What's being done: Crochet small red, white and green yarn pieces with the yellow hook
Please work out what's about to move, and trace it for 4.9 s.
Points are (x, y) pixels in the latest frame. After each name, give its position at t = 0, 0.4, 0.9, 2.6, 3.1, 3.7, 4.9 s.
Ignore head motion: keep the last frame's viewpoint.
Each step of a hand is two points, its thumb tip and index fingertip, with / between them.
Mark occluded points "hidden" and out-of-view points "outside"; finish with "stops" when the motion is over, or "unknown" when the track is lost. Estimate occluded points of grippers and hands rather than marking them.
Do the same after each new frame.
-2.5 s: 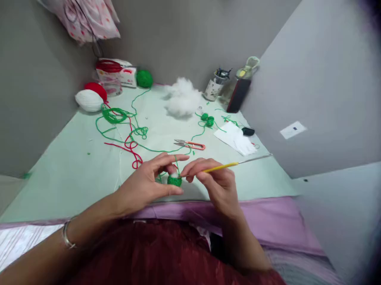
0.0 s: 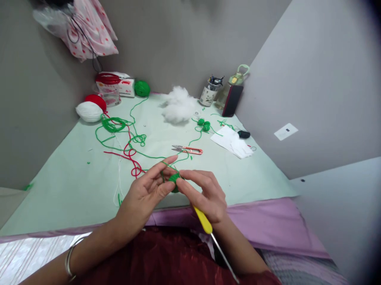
yellow-handled crochet hook: (204, 222) (225, 184) (216, 174) hidden (222, 180) (211, 168) (211, 183)
small green crocheted ball: (175, 182) (174, 184) (175, 186) (176, 182) (171, 184) (166, 184) (173, 186)
left hand: (175, 180)/(176, 158) (176, 184)/(173, 154) (180, 193)/(177, 155) (176, 179)/(178, 157) (176, 187)/(180, 157) (170, 188)/(179, 160) (179, 193)/(183, 163)
right hand: (181, 188)/(172, 184) (195, 180)/(186, 177) (194, 176)/(186, 178) unknown

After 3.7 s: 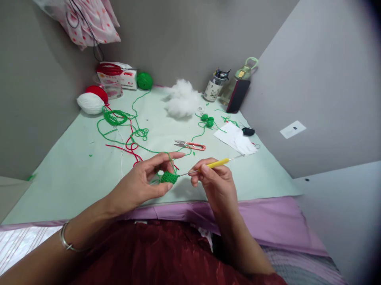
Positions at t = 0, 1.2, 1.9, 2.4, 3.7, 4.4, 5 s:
yellow-handled crochet hook: (217, 164) (216, 179) (205, 166) (208, 164) (191, 220) (211, 177) (206, 167)
left hand: (173, 182)/(183, 155) (182, 187)/(186, 157) (181, 191)/(183, 157) (175, 184)/(179, 154) (172, 173)/(178, 155) (175, 183)/(177, 153) (173, 180)/(169, 147)
right hand: (200, 165)/(196, 169) (189, 173)/(183, 173) (182, 169)/(178, 170) (189, 168)/(184, 168) (177, 185)/(165, 183) (188, 173)/(181, 173) (186, 166)/(180, 166)

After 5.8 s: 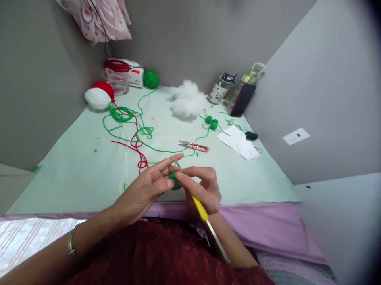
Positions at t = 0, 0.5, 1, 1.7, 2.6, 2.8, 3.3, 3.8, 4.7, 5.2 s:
yellow-handled crochet hook: (202, 211) (224, 169) (217, 175) (222, 169) (226, 170) (220, 186) (195, 222) (229, 178) (220, 187) (220, 167)
small green crocheted ball: (175, 180) (168, 175) (174, 178) (171, 176) (172, 175) (172, 175) (178, 175) (173, 179) (179, 181) (176, 180)
left hand: (178, 179)/(182, 154) (169, 171)/(183, 157) (182, 188)/(184, 155) (180, 184)/(184, 158) (180, 183)/(185, 157) (181, 180)/(186, 156) (181, 176)/(182, 154) (180, 182)/(184, 154) (187, 190)/(189, 159) (187, 191)/(189, 156)
right hand: (182, 180)/(177, 175) (206, 166)/(201, 167) (193, 173)/(185, 171) (197, 171)/(187, 173) (198, 172)/(189, 174) (190, 180)/(180, 179) (182, 188)/(172, 187) (203, 174)/(198, 174) (191, 178)/(185, 174) (202, 169)/(194, 171)

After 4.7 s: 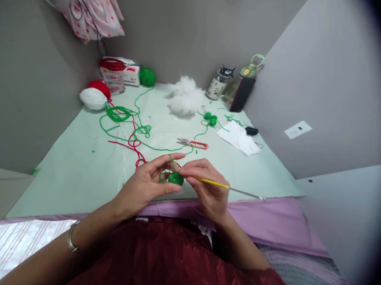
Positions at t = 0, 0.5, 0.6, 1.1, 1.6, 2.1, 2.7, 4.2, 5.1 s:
yellow-handled crochet hook: (217, 184) (217, 163) (218, 164) (200, 214) (212, 213) (219, 192) (233, 187) (222, 180) (195, 215)
small green crocheted ball: (176, 180) (173, 179) (173, 179) (173, 170) (175, 173) (177, 175) (173, 175) (175, 175) (176, 172)
left hand: (184, 188)/(186, 156) (184, 189)/(186, 153) (182, 187)/(186, 154) (176, 171)/(178, 152) (180, 175)/(179, 148) (185, 180)/(177, 146) (178, 175)/(180, 150) (178, 176)/(180, 150) (179, 171)/(174, 143)
right hand: (188, 176)/(181, 172) (199, 167)/(191, 169) (199, 169)/(190, 172) (182, 183)/(170, 181) (185, 182)/(174, 178) (187, 181)/(177, 176) (206, 176)/(198, 173) (197, 171)/(189, 169) (182, 184)/(172, 181)

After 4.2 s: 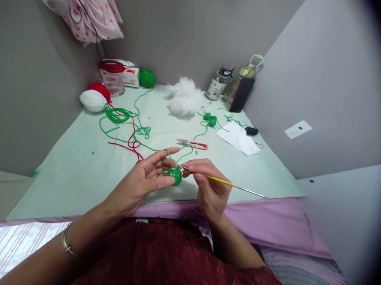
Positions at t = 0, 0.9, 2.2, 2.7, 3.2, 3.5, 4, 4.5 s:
yellow-handled crochet hook: (221, 181) (194, 217) (228, 172) (224, 178) (218, 164) (222, 171) (199, 219) (228, 184)
left hand: (177, 177)/(179, 151) (178, 173)/(173, 144) (173, 170)/(181, 153) (184, 187)/(186, 153) (183, 188)/(183, 156) (183, 186)/(182, 157) (181, 178)/(182, 157) (182, 184)/(180, 152)
right hand: (196, 172)/(188, 170) (181, 185)/(171, 183) (206, 171)/(197, 170) (197, 175)/(190, 172) (199, 168)/(191, 170) (195, 175)/(186, 177) (184, 187)/(175, 183) (201, 179)/(194, 176)

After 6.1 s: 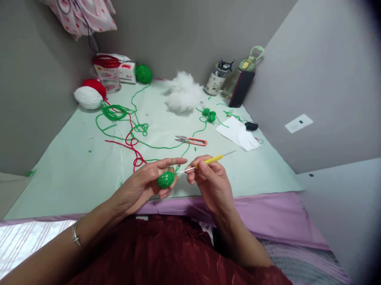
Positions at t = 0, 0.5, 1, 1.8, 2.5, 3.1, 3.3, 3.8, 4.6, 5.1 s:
yellow-handled crochet hook: (211, 161) (218, 166) (217, 167) (220, 193) (225, 183) (229, 175) (224, 168) (217, 187) (214, 179) (213, 163)
small green crocheted ball: (166, 180) (177, 180) (177, 178) (170, 177) (173, 181) (171, 177) (168, 181) (176, 180) (173, 181) (170, 180)
left hand: (168, 167)/(187, 162) (175, 175)/(184, 157) (183, 183)/(181, 150) (179, 179)/(178, 151) (181, 184)/(184, 157) (179, 183)/(181, 153) (173, 172)/(186, 161) (183, 187)/(185, 156) (183, 188)/(172, 141) (181, 185)/(175, 143)
right hand: (199, 161)/(193, 166) (199, 168)/(193, 170) (196, 167)/(189, 168) (188, 183)/(178, 182) unknown

